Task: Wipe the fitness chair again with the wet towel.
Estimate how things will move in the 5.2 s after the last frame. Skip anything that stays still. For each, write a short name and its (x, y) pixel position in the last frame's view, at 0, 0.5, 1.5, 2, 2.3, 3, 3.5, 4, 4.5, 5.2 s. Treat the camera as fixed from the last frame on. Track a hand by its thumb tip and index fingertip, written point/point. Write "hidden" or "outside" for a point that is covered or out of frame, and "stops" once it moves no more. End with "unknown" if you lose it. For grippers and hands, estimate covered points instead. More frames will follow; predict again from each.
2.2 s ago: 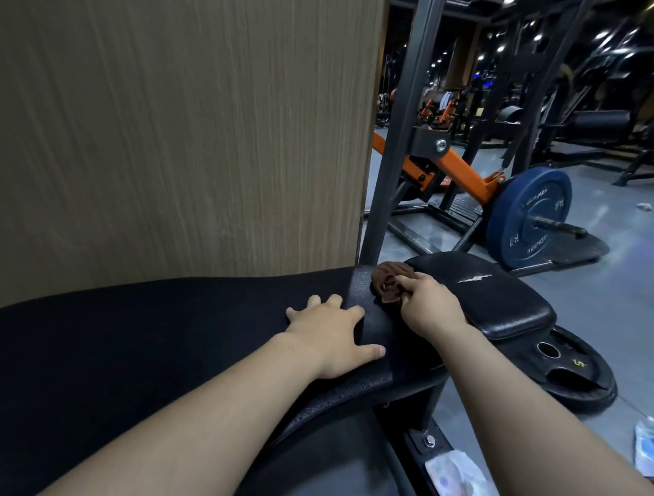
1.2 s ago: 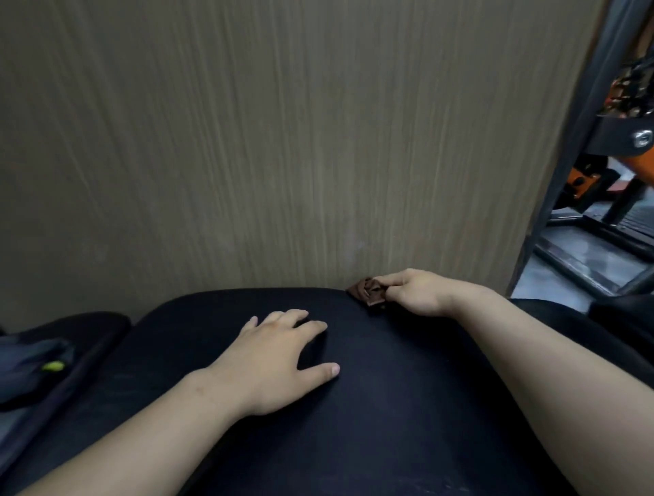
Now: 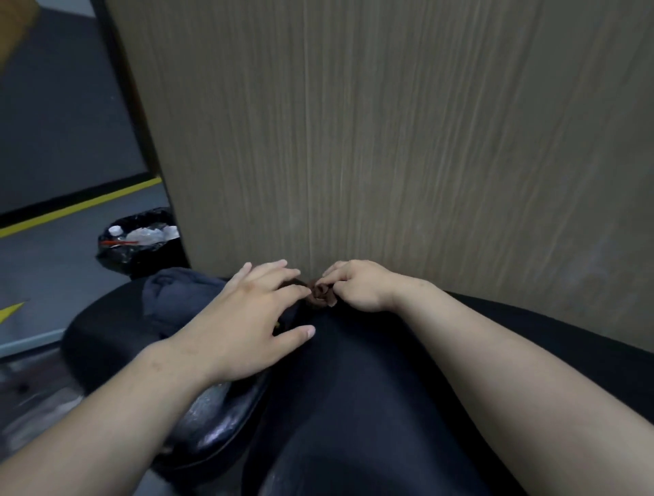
brown towel: (321, 296) (305, 316) (292, 376) (278, 425) outside outside outside outside outside outside
left hand: (316, 327)/(314, 288) (267, 342)/(272, 291) (227, 479)/(233, 364) outside/(230, 361) outside/(226, 367) outside/(364, 463) outside outside outside outside
right hand: (334, 287)/(309, 299) (312, 308)/(307, 308) (293, 375)/(274, 339) (236, 456)/(269, 356) outside/(249, 417) outside outside outside outside outside

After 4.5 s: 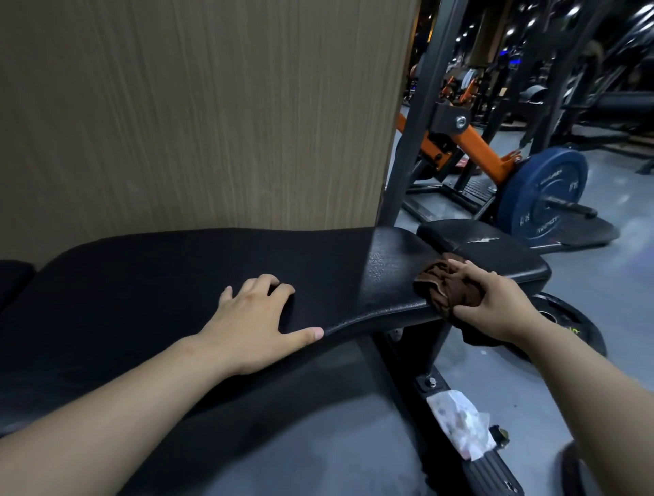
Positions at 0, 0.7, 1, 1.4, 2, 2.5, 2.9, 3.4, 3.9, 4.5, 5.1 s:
brown towel: (448, 289) (386, 287) (303, 305) (240, 314) (130, 331) outside outside (112, 293) (147, 283) outside outside
dark gray towel: outside outside outside outside outside outside outside (80, 296) (179, 267) (222, 258) (222, 258)
left hand: (322, 328)/(296, 289) (301, 328)/(285, 292) (238, 331)/(223, 294) (94, 338)/(89, 304) outside outside outside (17, 291)/outside (157, 267)/(108, 244) outside outside
right hand: (454, 311)/(443, 268) (389, 304)/(376, 269) (299, 312)/(296, 267) (233, 321)/(206, 286) (137, 359)/(89, 333) outside outside (103, 281)/(81, 259) (135, 256)/(118, 233) outside outside

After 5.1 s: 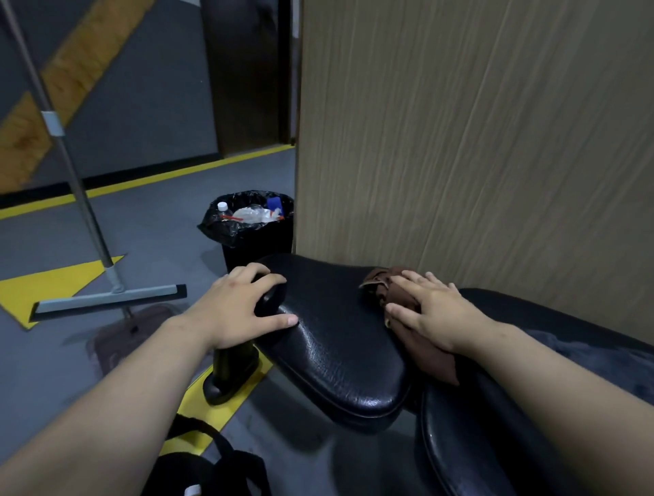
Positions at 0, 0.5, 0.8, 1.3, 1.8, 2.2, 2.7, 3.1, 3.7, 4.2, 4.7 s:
brown towel: (407, 319) (347, 360) (381, 313) (273, 311) (280, 268) (355, 277) (418, 302) (398, 330) (377, 372) (353, 382) (263, 325)
left hand: (293, 315)/(286, 277) (273, 322)/(268, 276) (267, 322)/(262, 278) (247, 318)/(229, 259) (252, 310)/(229, 238) (302, 306)/(288, 258) (311, 307)/(295, 266) (311, 306)/(294, 268) (300, 309)/(286, 275) (282, 313)/(274, 274) (226, 297)/(219, 274)
right hand: (389, 305)/(390, 272) (338, 398)/(324, 331) (374, 322)/(364, 284) (256, 324)/(241, 288) (256, 261)/(259, 259) (331, 270)/(332, 260) (399, 278)/(422, 285) (379, 317)/(418, 299) (361, 393)/(401, 312) (341, 432)/(339, 323) (248, 357)/(256, 278)

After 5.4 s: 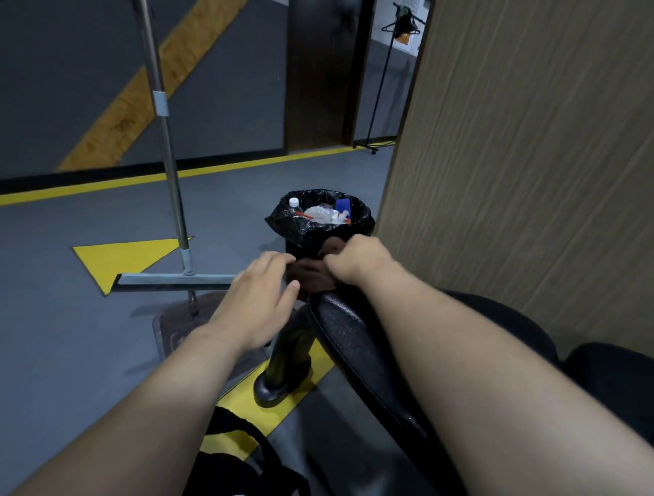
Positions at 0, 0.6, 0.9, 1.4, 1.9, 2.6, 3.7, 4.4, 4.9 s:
brown towel: (316, 271) (459, 344) (498, 358) (476, 349) (498, 354) (504, 361) (514, 357) (491, 356) (482, 352)
left hand: (294, 279)/(292, 257) (434, 325)/(430, 310) (444, 310)/(456, 312) (442, 344)/(453, 322) (479, 359)/(459, 314) (462, 354)/(503, 307) (501, 369)/(468, 332) (457, 370)/(425, 284) (427, 345)/(464, 300)
right hand: (328, 255)/(346, 255) (464, 329)/(492, 345) (560, 385)/(567, 295) (480, 380)/(472, 332) (520, 379)/(521, 325) (528, 403)/(519, 308) (553, 396)/(559, 354) (532, 397)/(549, 342) (523, 397)/(517, 335)

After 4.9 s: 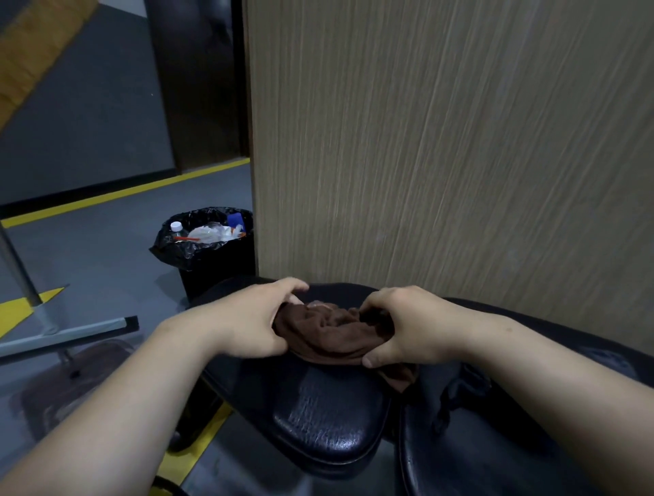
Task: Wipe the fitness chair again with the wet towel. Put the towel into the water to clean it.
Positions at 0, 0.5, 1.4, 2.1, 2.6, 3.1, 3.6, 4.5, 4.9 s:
brown towel: (332, 333) (348, 337) (338, 341) (353, 365) outside hidden hidden hidden hidden
left hand: (287, 341)/(316, 291) (332, 355)/(314, 328) (316, 361)/(317, 329) (324, 383)/(313, 355) (631, 460)/(567, 390) unknown
right hand: (359, 362)/(359, 310) (365, 369)/(368, 329) (355, 365)/(362, 326) (377, 392)/(385, 349) outside unknown

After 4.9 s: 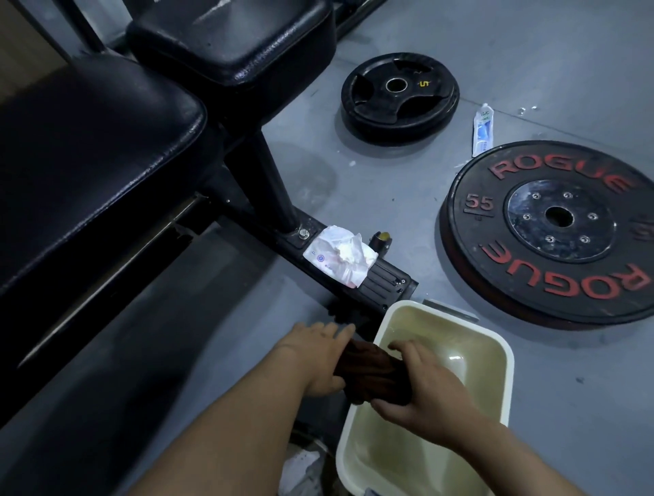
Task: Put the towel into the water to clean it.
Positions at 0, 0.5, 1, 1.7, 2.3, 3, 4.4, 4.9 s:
left hand: (344, 377)/(353, 319) (343, 339)/(339, 251) unknown
right hand: (375, 401)/(385, 350) (378, 375)/(384, 258) unknown

